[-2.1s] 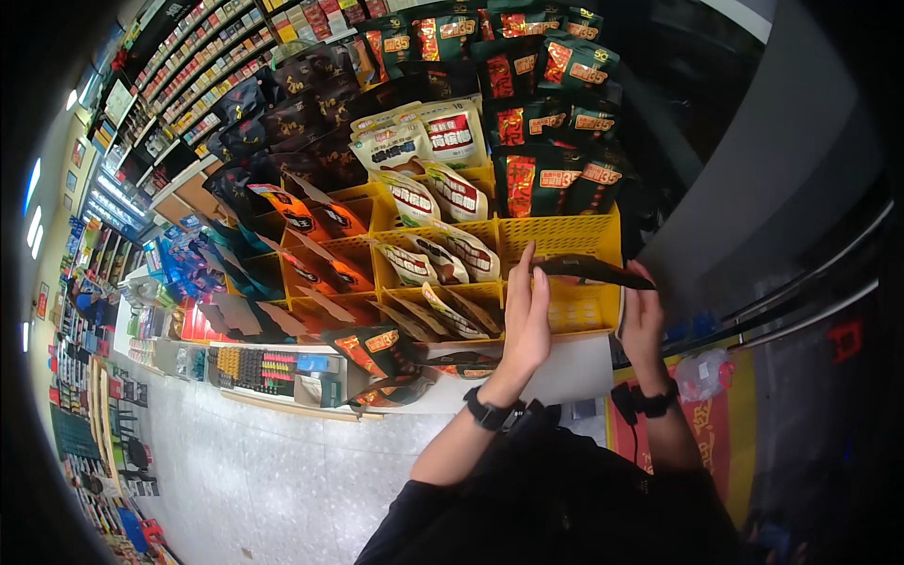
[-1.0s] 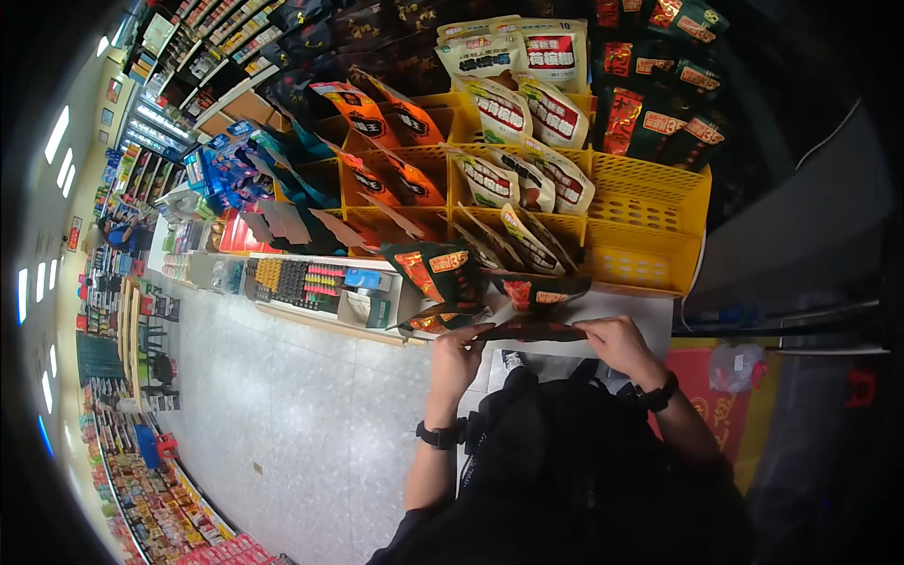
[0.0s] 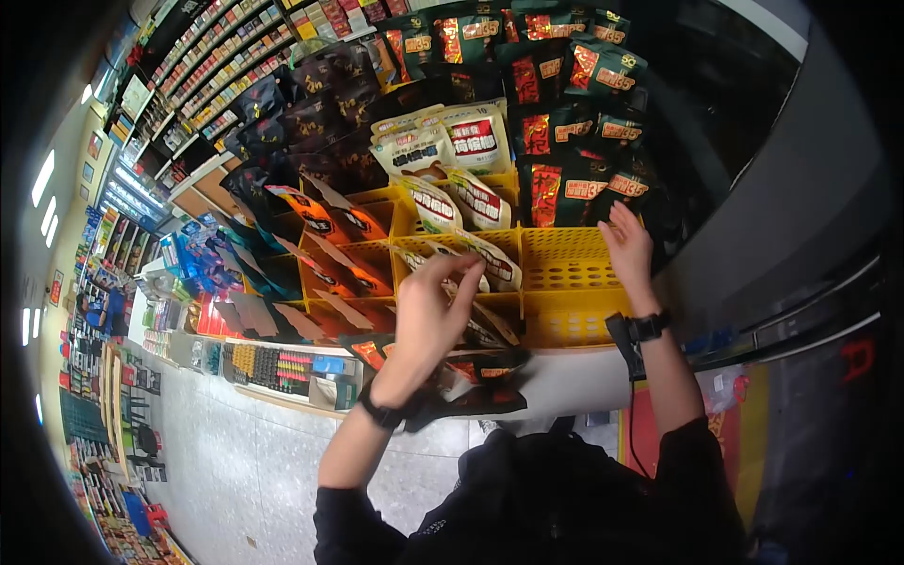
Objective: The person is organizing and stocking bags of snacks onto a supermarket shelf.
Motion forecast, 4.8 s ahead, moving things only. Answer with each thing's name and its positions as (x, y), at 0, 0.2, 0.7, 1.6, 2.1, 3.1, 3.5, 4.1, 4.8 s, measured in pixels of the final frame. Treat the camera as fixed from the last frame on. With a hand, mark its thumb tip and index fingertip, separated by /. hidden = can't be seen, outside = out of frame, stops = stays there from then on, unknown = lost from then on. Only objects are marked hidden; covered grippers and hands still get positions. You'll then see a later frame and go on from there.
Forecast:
dark green snack bag: (565, 194) (564, 193) (576, 186) (591, 361) (561, 373) stops
dark green snack bag: (626, 191) (626, 191) (626, 191) (626, 191) (626, 191) (606, 181) (612, 152) (629, 419) (573, 409)
left hand: (473, 266)/(467, 261) (520, 182)/(506, 161) (531, 148)/(524, 143) (549, 346)/(548, 341) (521, 352)/(519, 347) (579, 165)/(560, 146) (568, 136)/(557, 108) (555, 425)/(550, 419) (521, 430)/(531, 411)
right hand: (600, 222)/(615, 199) (585, 201)/(601, 178) (601, 189)/(609, 168) (616, 365)/(633, 361) (593, 381)/(599, 362) (627, 206)/(640, 191) (646, 193)/(662, 174) (696, 400)/(700, 386) (610, 408)/(607, 396)

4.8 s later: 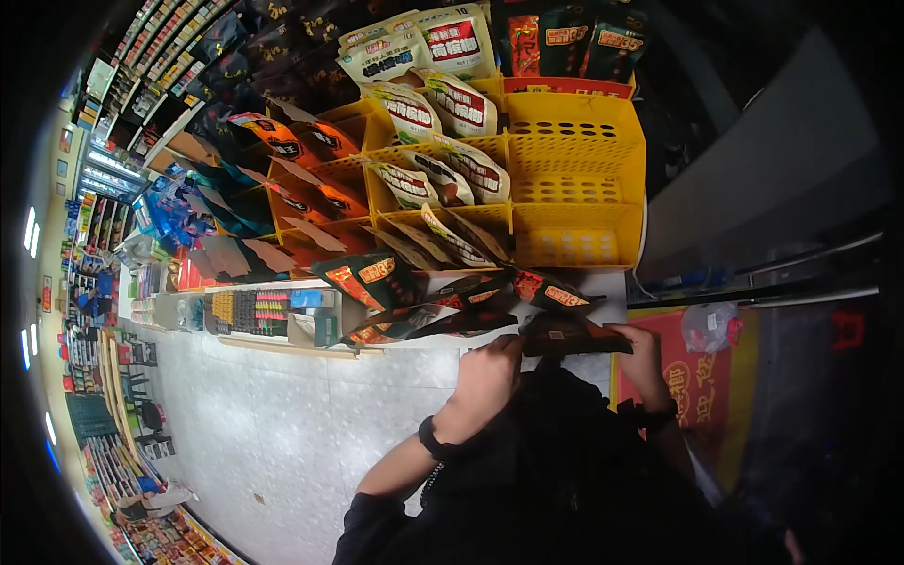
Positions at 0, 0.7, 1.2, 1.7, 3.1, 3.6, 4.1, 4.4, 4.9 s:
dark green snack bag: (551, 292) (551, 292) (560, 292) (585, 280) (616, 109) stops
dark green snack bag: (571, 336) (567, 333) (567, 333) (567, 333) (567, 333) (567, 333) (566, 333) (578, 333) (628, 168)
left hand: (514, 359)/(524, 337) (507, 348)/(503, 337) (513, 268)/(509, 265) (536, 258)/(539, 251) (580, 76)/(581, 79) (549, 226)/(545, 224) (514, 367)/(499, 351) (546, 364)/(529, 332) (604, 197)/(552, 130)
right hand: (610, 336)/(607, 322) (643, 305)/(641, 287) (593, 297)/(586, 275) (605, 296)/(612, 282) (631, 119)/(674, 103) (646, 287)/(646, 262) (594, 343)/(589, 310) (627, 337)/(612, 319) (667, 208)/(662, 178)

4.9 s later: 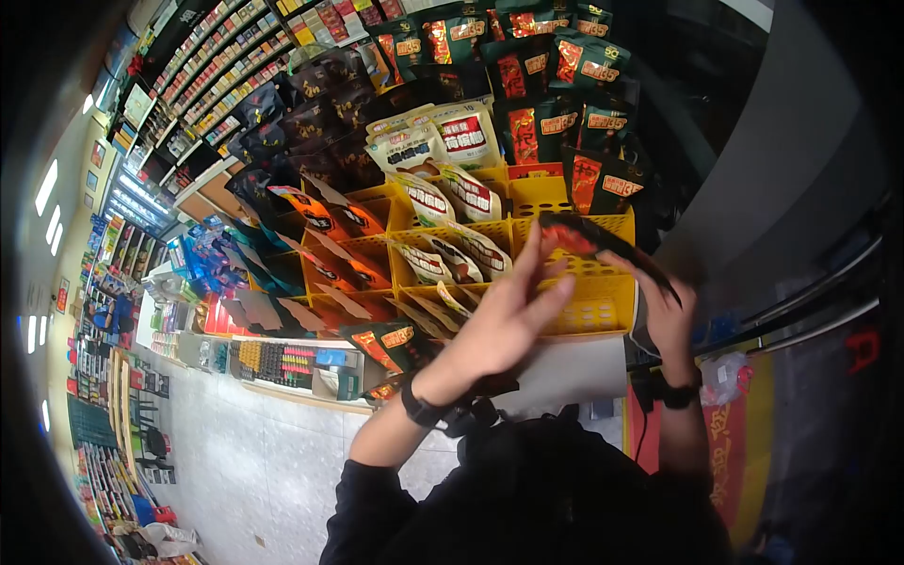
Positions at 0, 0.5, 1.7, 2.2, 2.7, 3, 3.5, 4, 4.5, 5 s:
dark green snack bag: (494, 386) (494, 386) (494, 386) (494, 386) (476, 390) (502, 398) (598, 250) stops
dark green snack bag: (600, 249) (557, 180) (548, 183) stops
left hand: (567, 279)/(534, 225) (495, 138)/(497, 145) (463, 242)/(492, 249) (385, 362)/(410, 365) (458, 416)/(425, 386) (480, 433)/(461, 395) (562, 257)/(541, 230) (564, 187)/(560, 200) (492, 247)/(516, 253) (416, 375)/(418, 369)
right hand: (640, 277)/(635, 252) (593, 187)/(594, 190) (607, 192)/(632, 183) (567, 319)/(572, 305) (507, 401)/(494, 373) (543, 391)/(522, 378) (646, 284)/(634, 254) (627, 257)/(627, 248) (603, 307)/(623, 285) (516, 362)/(521, 336)

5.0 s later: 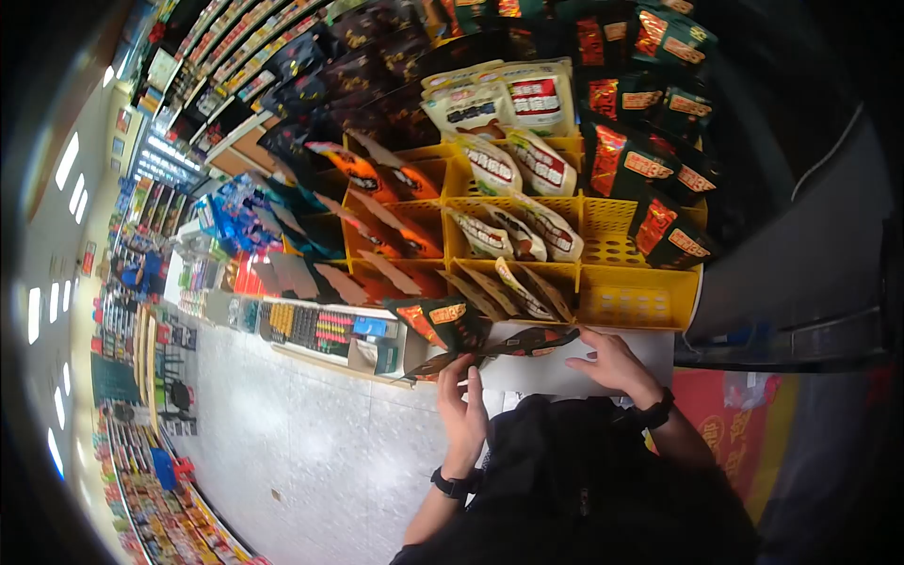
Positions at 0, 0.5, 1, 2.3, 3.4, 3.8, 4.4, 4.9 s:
dark green snack bag: (534, 340) (539, 347) (560, 370) (614, 238) (624, 243) (621, 235) stops
left hand: (467, 367)/(468, 358) (479, 393)/(484, 390) (530, 405)/(507, 359) (595, 158)/(581, 171) (635, 154)/(623, 166) (602, 153)/(600, 161) (440, 254)/(497, 243) (385, 394)/(395, 377)
right hand: (572, 356)/(579, 327) (567, 353)/(578, 344) (597, 378)/(601, 375) (659, 261)/(663, 254) (673, 276)/(699, 261) (633, 281)/(661, 252) (626, 303)/(643, 277) (488, 383)/(484, 339)

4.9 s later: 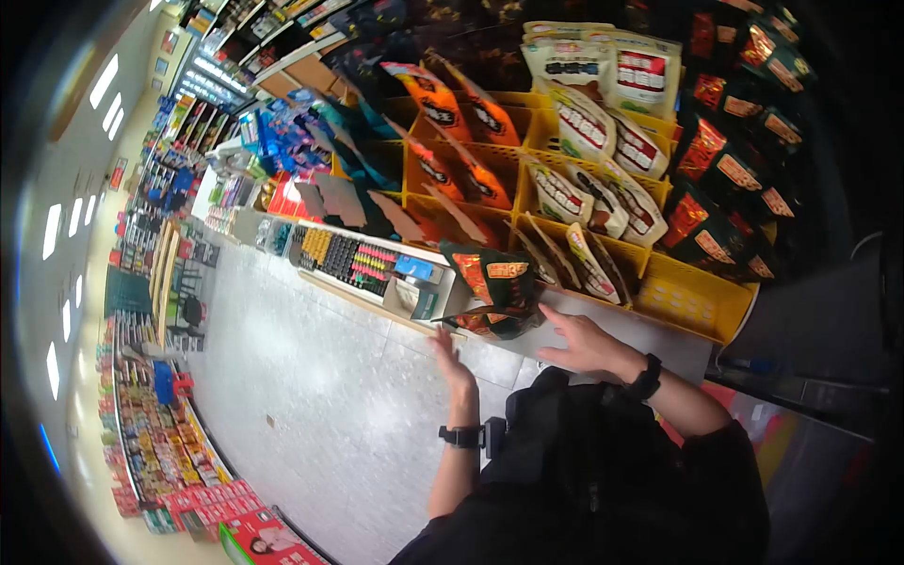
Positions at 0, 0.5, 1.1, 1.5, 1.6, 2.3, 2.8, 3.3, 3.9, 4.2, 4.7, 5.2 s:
dark green snack bag: (493, 322) (532, 331) (728, 311) (723, 308) (721, 312) (717, 301) stops
dark green snack bag: (493, 277) (493, 277) (493, 277) (493, 277) (493, 277) (493, 277) (488, 294) (650, 354) (690, 300) (689, 299) (679, 302) (681, 306)
left hand: (421, 340)/(432, 322) (490, 348)/(489, 326) (700, 293)/(696, 280) (708, 275)/(704, 268) (712, 280)/(702, 268) (431, 279)/(439, 267) (429, 294)/(442, 278) (549, 398)/(578, 341) (667, 272)/(663, 252) (667, 271)/(665, 250) (668, 259)/(658, 249) (744, 256)/(714, 279)
right hand: (540, 351)/(544, 303) (588, 354)/(585, 318) (748, 369)/(765, 342) (730, 359)/(743, 340) (731, 362)/(741, 343) (524, 331)/(546, 282) (524, 316)/(540, 285) (696, 387)/(712, 349) (707, 354)/(726, 327) (710, 348)/(730, 318) (694, 352)/(713, 328) (720, 336)/(745, 326)

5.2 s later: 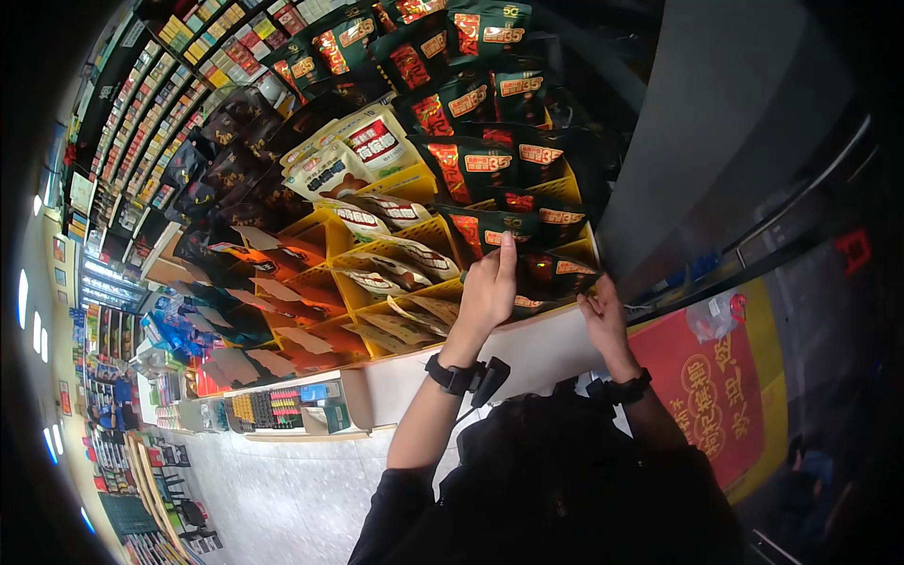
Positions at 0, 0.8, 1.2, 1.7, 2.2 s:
left hand: (505, 232)/(509, 265) (502, 225)/(510, 266) (439, 256)/(461, 250) (441, 258)/(465, 257) (389, 338)/(412, 334)
right hand: (579, 294)/(602, 268) (583, 297)/(603, 271) (562, 329)/(577, 294) (547, 334)/(558, 297) (568, 348)/(572, 332)

